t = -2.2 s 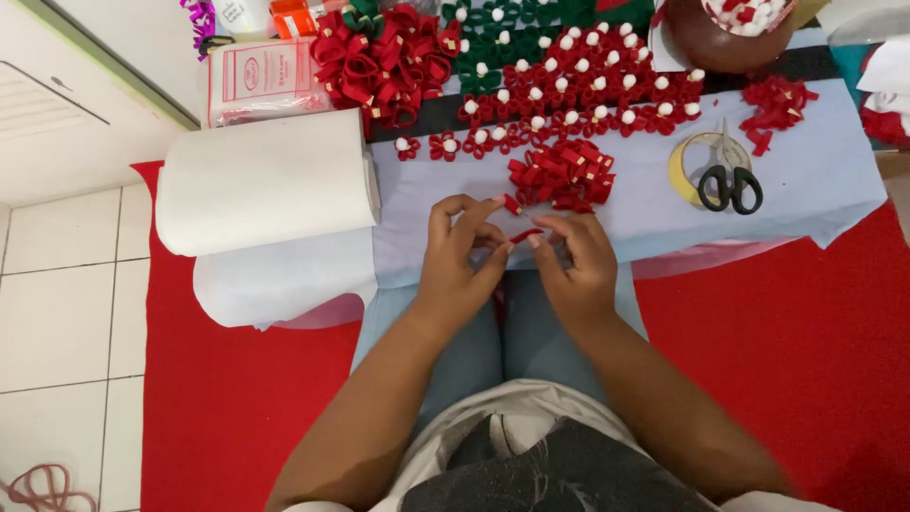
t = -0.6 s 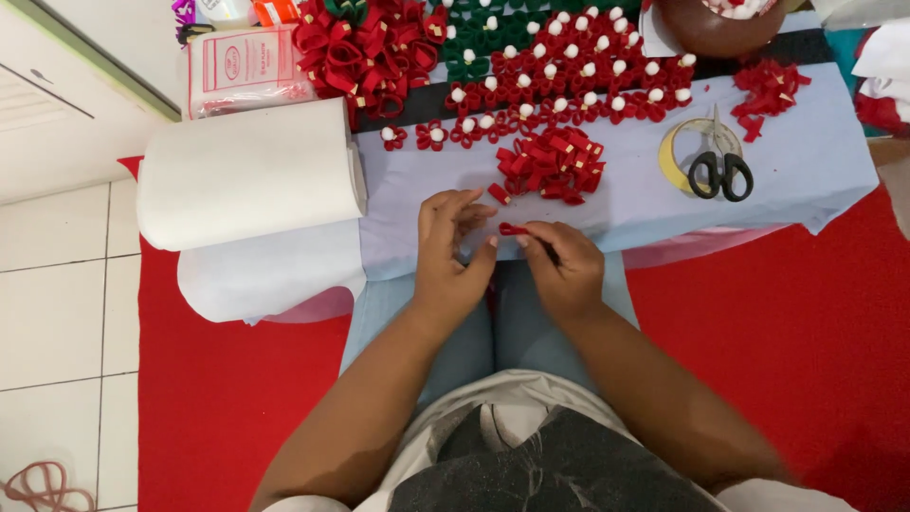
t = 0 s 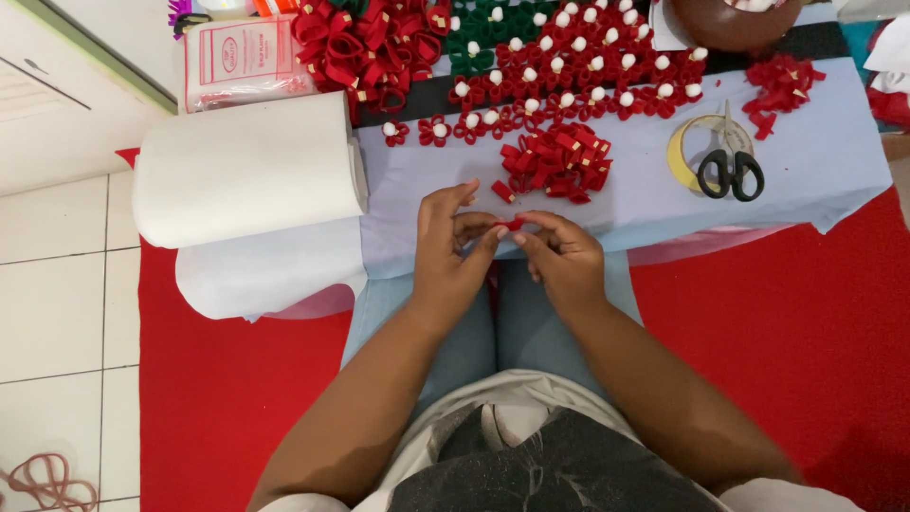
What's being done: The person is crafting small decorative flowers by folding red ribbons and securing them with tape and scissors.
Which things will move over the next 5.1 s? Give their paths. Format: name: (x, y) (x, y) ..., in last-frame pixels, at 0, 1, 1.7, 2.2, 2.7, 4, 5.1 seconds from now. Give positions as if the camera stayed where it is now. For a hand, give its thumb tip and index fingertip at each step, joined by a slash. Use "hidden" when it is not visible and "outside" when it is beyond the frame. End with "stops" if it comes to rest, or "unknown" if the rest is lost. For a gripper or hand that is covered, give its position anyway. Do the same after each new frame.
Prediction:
red ribbon loop: (510, 225) (515, 227) (510, 233) (515, 256) (511, 259) (505, 244) (502, 239)
left hand: (495, 227)/(472, 184) (498, 230)/(486, 191) (503, 239)/(491, 201) (519, 258)/(508, 202) (520, 260)/(519, 213) (504, 243)/(506, 210) (504, 238)/(503, 199)
right hand: (518, 235)/(521, 217) (521, 233)/(519, 224) (521, 236)/(518, 229) (536, 231)/(534, 218) (527, 230)/(527, 227) (521, 247)/(534, 230) (520, 242)/(540, 226)

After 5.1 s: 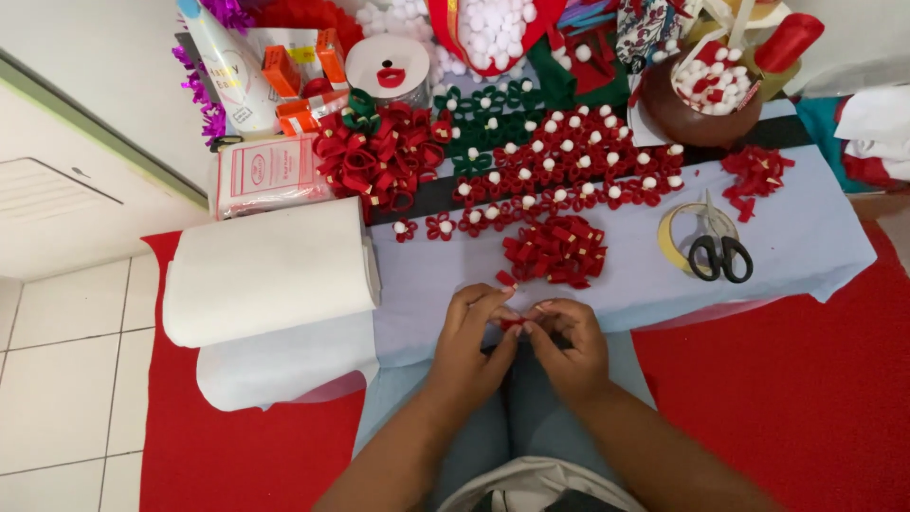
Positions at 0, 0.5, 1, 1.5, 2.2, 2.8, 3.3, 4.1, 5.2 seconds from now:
right hand: (528, 323)/(546, 307) (524, 315)/(522, 318) (522, 311)/(520, 312) (522, 312)/(523, 315) (522, 313)/(523, 316) (524, 313)/(524, 296) (523, 320)/(521, 315) stops

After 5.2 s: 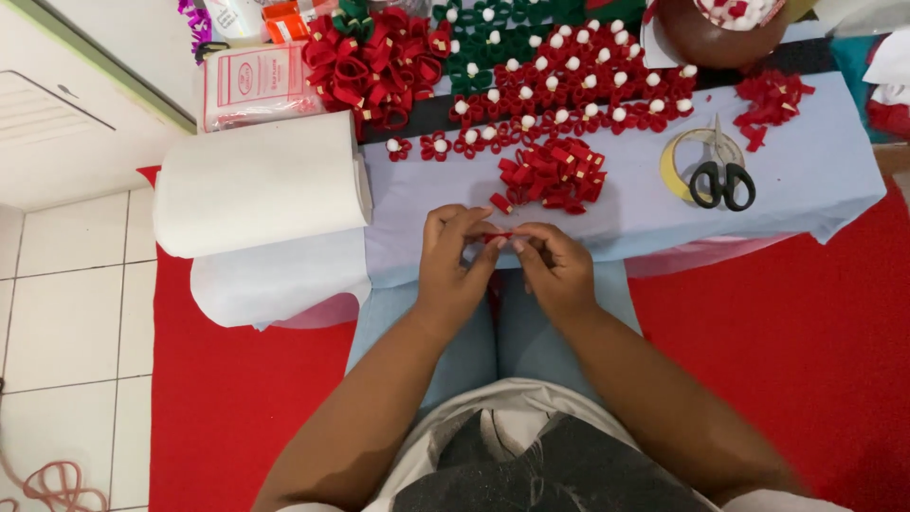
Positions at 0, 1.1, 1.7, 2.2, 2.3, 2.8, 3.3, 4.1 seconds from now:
red ribbon loop: (496, 236) (509, 235) (536, 189) hidden hidden hidden hidden hidden
red ribbon loop: hidden hidden hidden hidden hidden (562, 170) (443, 202) (444, 207)
left hand: (492, 236)/(488, 208) (497, 236)/(501, 212) (485, 238)/(483, 199) (490, 237)/(496, 213) (489, 237)/(497, 215) (482, 235)/(494, 219) (436, 199)/(440, 174) (432, 215)/(435, 172)
right hand: (520, 243)/(514, 234) (520, 240)/(517, 236) (544, 182)/(546, 174) (554, 191)/(561, 188) (568, 168)/(585, 160) (562, 162)/(575, 166) (447, 199)/(461, 201) (453, 201)/(459, 203)

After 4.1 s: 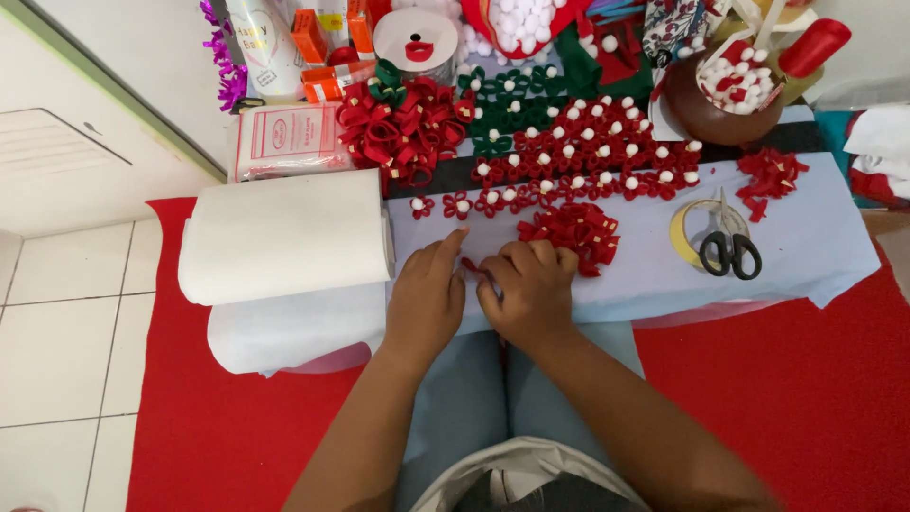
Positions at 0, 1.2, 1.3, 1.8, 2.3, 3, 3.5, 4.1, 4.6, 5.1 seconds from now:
red ribbon loop: (524, 263) (524, 263) (524, 263) (524, 263) (518, 261) (521, 264) (515, 265) (496, 261) (486, 261) (484, 263)
right hand: (480, 261)/(485, 262) (481, 261)/(489, 263) (480, 267)/(487, 266) (533, 259)/(538, 258) (517, 257)/(526, 259) (522, 260)/(537, 264) (515, 259)/(528, 269) (510, 263)/(504, 267) (493, 264)/(511, 258) (481, 257)/(502, 264)

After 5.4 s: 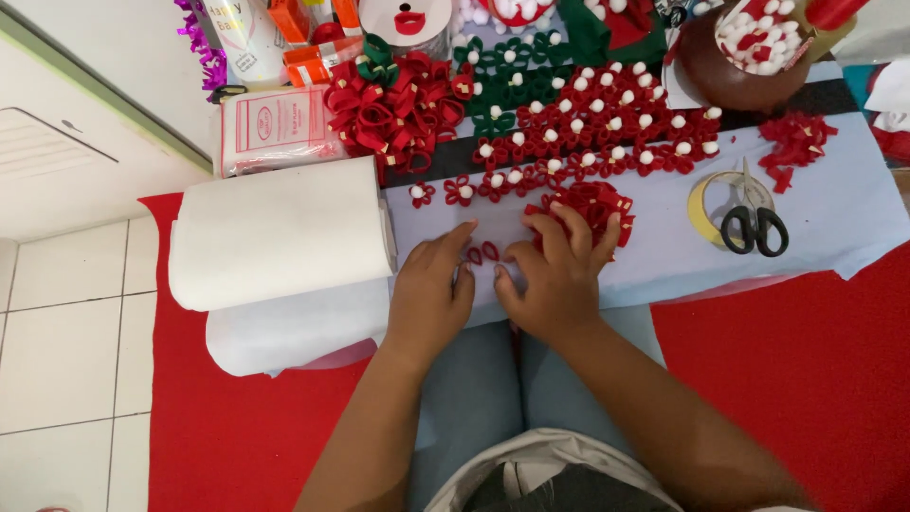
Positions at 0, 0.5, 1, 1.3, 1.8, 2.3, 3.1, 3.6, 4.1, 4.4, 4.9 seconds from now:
red ribbon loop: hidden hidden hidden hidden hidden (569, 231) (499, 272) (485, 280) (477, 287) stops
left hand: (463, 265)/(472, 224) (473, 271)/(472, 223) (471, 272)/(474, 225) (469, 269)/(474, 225) (468, 270)/(474, 225) (471, 270)/(474, 224) (483, 276)/(487, 245) (482, 284)/(480, 245) (485, 295)/(484, 249) (482, 293)/(481, 251) (475, 297)/(484, 252)
right hand: (497, 258)/(514, 261) (493, 262)/(507, 267) (495, 247)/(504, 259) (492, 243)/(501, 255) (495, 249)/(500, 260) (574, 224)/(578, 220) (500, 272)/(512, 273) (491, 280)/(498, 279) (489, 294)/(481, 291) (493, 287)/(481, 285) (494, 280)/(481, 280)

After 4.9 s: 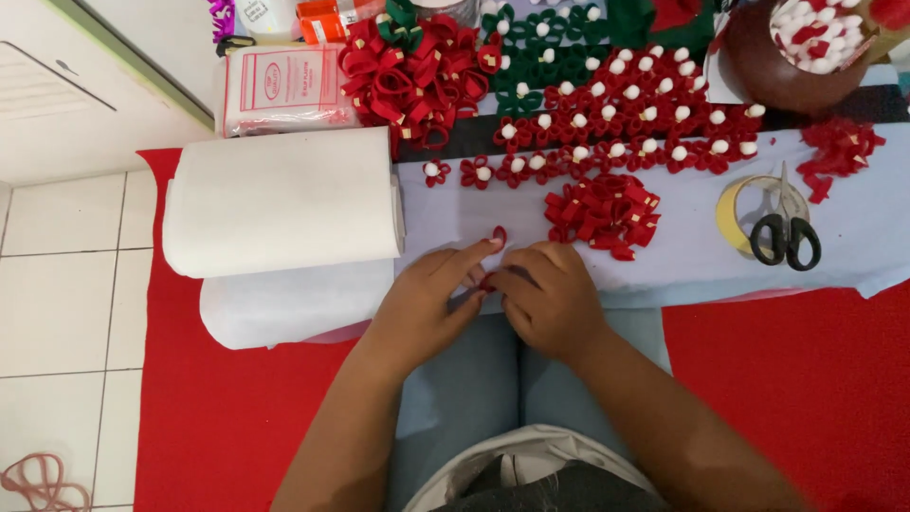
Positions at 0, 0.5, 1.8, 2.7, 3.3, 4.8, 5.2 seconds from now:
red ribbon loop: (488, 284) (488, 282) (485, 284) (483, 268) stops
red ribbon loop: hidden hidden hidden hidden hidden (595, 226) (547, 235)
left hand: (484, 291)/(498, 245) (486, 291)/(493, 244) (485, 288)/(498, 246) (478, 274)/(490, 235) (474, 273)/(488, 231) (467, 272)/(486, 214) (466, 273)/(486, 213)
right hand: (505, 275)/(491, 273) (516, 267)/(516, 267) (515, 272)/(511, 268) (513, 271)/(507, 263) (512, 271)/(506, 264) (598, 221)/(606, 227) (543, 242)/(556, 241)

